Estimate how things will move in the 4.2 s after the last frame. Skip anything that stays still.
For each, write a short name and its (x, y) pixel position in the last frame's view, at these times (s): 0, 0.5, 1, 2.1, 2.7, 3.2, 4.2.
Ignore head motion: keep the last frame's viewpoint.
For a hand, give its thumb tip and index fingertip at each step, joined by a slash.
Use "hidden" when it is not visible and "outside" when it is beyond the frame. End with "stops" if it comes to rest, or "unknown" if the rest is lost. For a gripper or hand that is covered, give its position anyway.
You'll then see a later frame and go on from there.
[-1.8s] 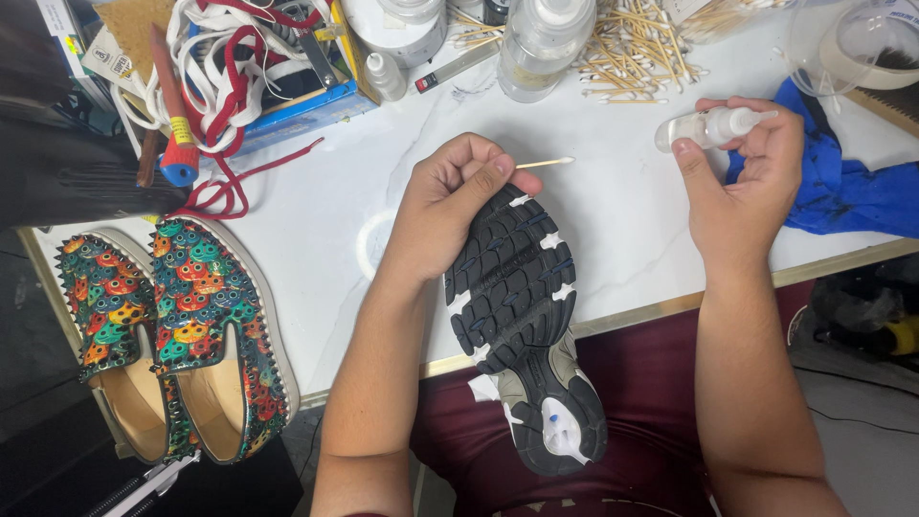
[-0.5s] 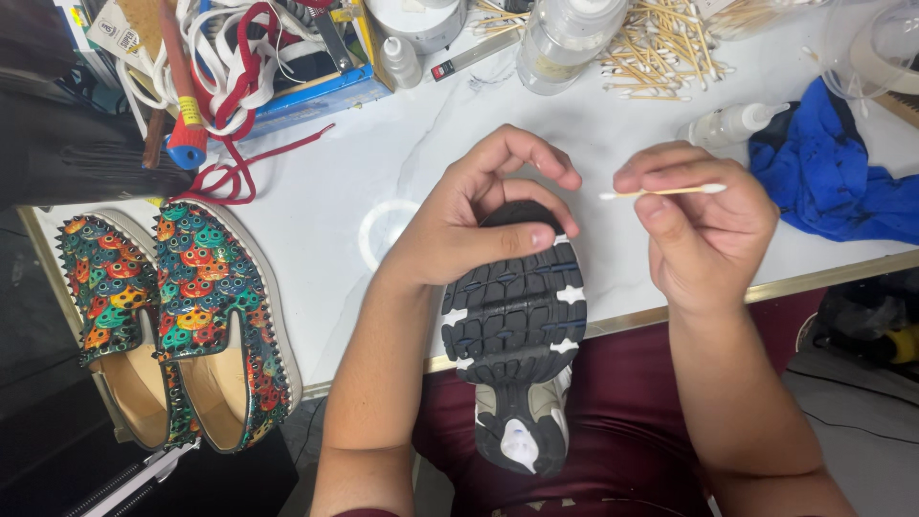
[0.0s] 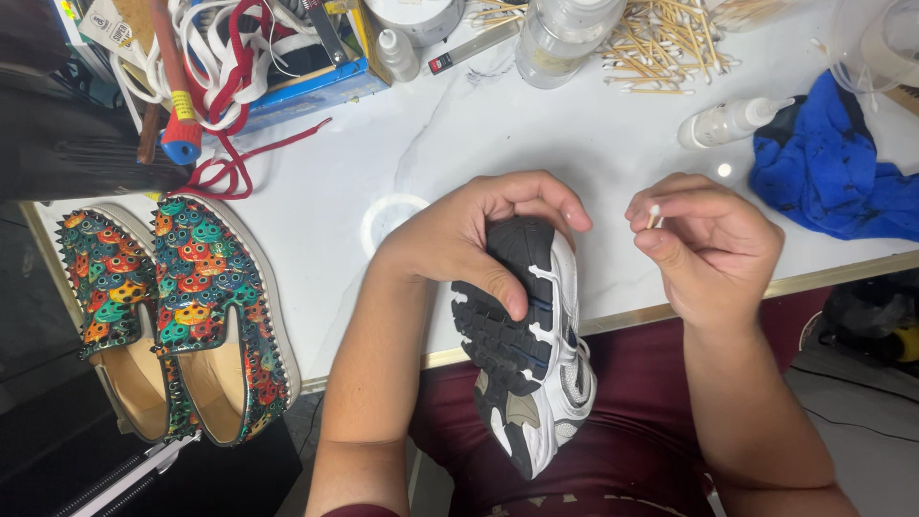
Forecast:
white and grey sneaker with black sole: (524, 342) (529, 343) (533, 341) (538, 340) (538, 338) (554, 336) (557, 338)
wooden cotton swab: (653, 218) (609, 293) (594, 296) (589, 301) (591, 282) (597, 282) (571, 290)
left hand: (531, 308)/(581, 226) (559, 236)/(588, 245) (569, 206)/(592, 227) (571, 198)/(590, 220) (572, 194)/(588, 221) (572, 183)/(594, 217) (573, 176)/(587, 214)
right hand: (640, 234)/(656, 215) (611, 284)/(620, 268) (595, 287)/(604, 274) (588, 285)/(597, 271) (584, 284)/(597, 270) (594, 277)/(606, 265) (579, 280)/(584, 264)

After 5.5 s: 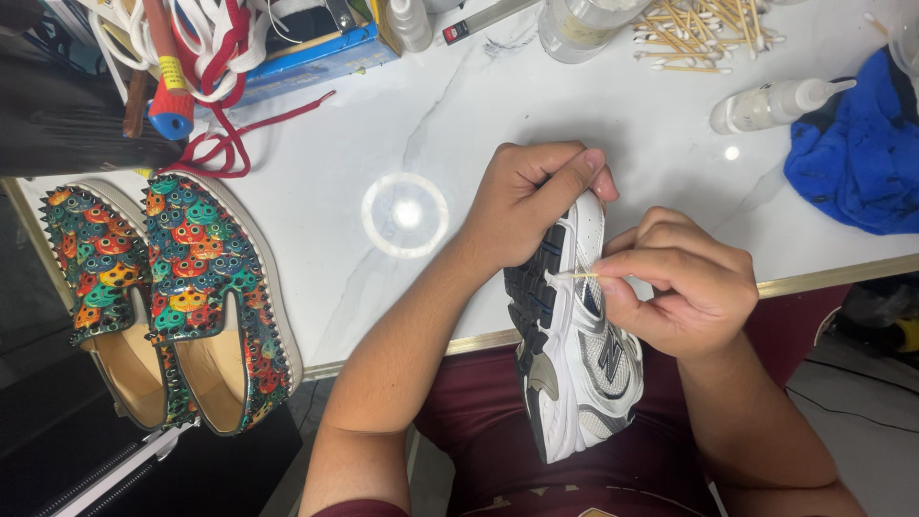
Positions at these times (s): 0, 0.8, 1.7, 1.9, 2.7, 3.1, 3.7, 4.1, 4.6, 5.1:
wooden cotton swab: (592, 276) (588, 270) (586, 260) (583, 266) (589, 244) (586, 252) (625, 234) (604, 230) (603, 235) (663, 220)
left hand: (595, 157)/(608, 197) (592, 159)/(605, 198) (594, 159)/(597, 185) (594, 160)/(595, 184) (591, 161)/(593, 184) (590, 160)/(591, 185) (584, 166)/(592, 195) (579, 166)/(595, 192) (587, 168)/(603, 189) (566, 190)/(579, 195)
right hand: (595, 264)/(606, 251) (596, 266)/(604, 252) (601, 244)/(600, 234) (598, 249)/(598, 237) (597, 238)/(598, 226) (594, 243)/(596, 230) (626, 231)/(633, 219) (608, 229)/(624, 208) (607, 230)/(620, 213) (697, 220)/(675, 220)

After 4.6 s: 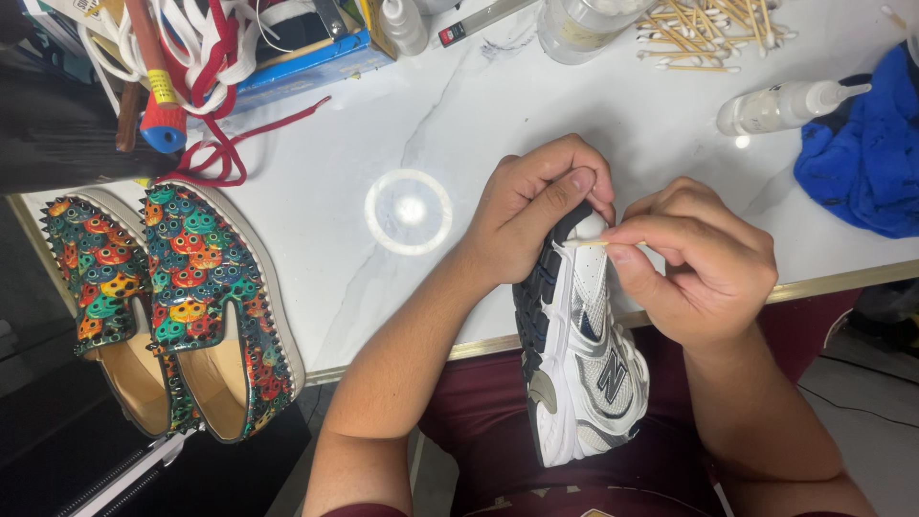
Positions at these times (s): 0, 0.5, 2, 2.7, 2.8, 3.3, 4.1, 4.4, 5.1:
white and grey sneaker with black sole: (579, 340) (564, 355) (537, 274) (553, 272) (555, 270) (513, 273) (541, 251) (526, 254) (520, 291)
wooden cotton swab: (602, 243) (663, 227) (626, 350) (655, 291) (669, 266) (679, 280) (728, 267) (705, 208) (621, 182)
left hand: (584, 175)/(601, 195) (562, 199)/(575, 204) (407, 61)/(449, 88) (572, 356)/(480, 273) (586, 373)/(480, 286) (531, 370)/(451, 270) (628, 394)/(441, 296) (578, 400)/(430, 299) (512, 341)/(491, 261)
right hand: (606, 237)/(619, 220) (697, 227)/(675, 227) (650, 342)/(628, 330) (684, 285)/(660, 283) (689, 271)/(666, 274) (704, 274)/(678, 274) (751, 278)/(719, 267) (730, 213)/(701, 215) (614, 185)/(605, 175)

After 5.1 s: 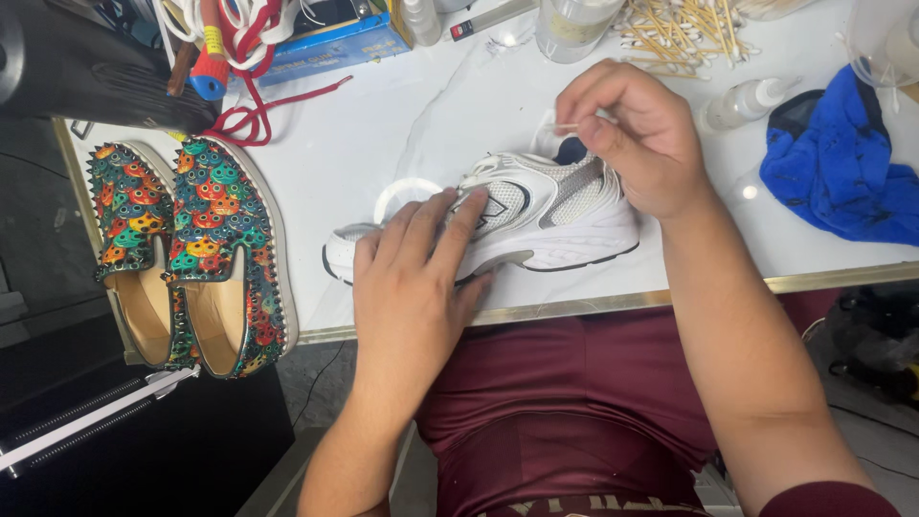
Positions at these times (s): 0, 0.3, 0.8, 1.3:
wooden cotton swab: (586, 126) (606, 198) (594, 239) (589, 235)
left hand: (487, 282)/(473, 189) (503, 278)/(481, 185) (528, 247)/(500, 155) (523, 234)/(501, 153)
right hand: (578, 125)/(575, 124) (600, 201)/(605, 187) (601, 242)/(598, 228) (598, 239)/(594, 224)

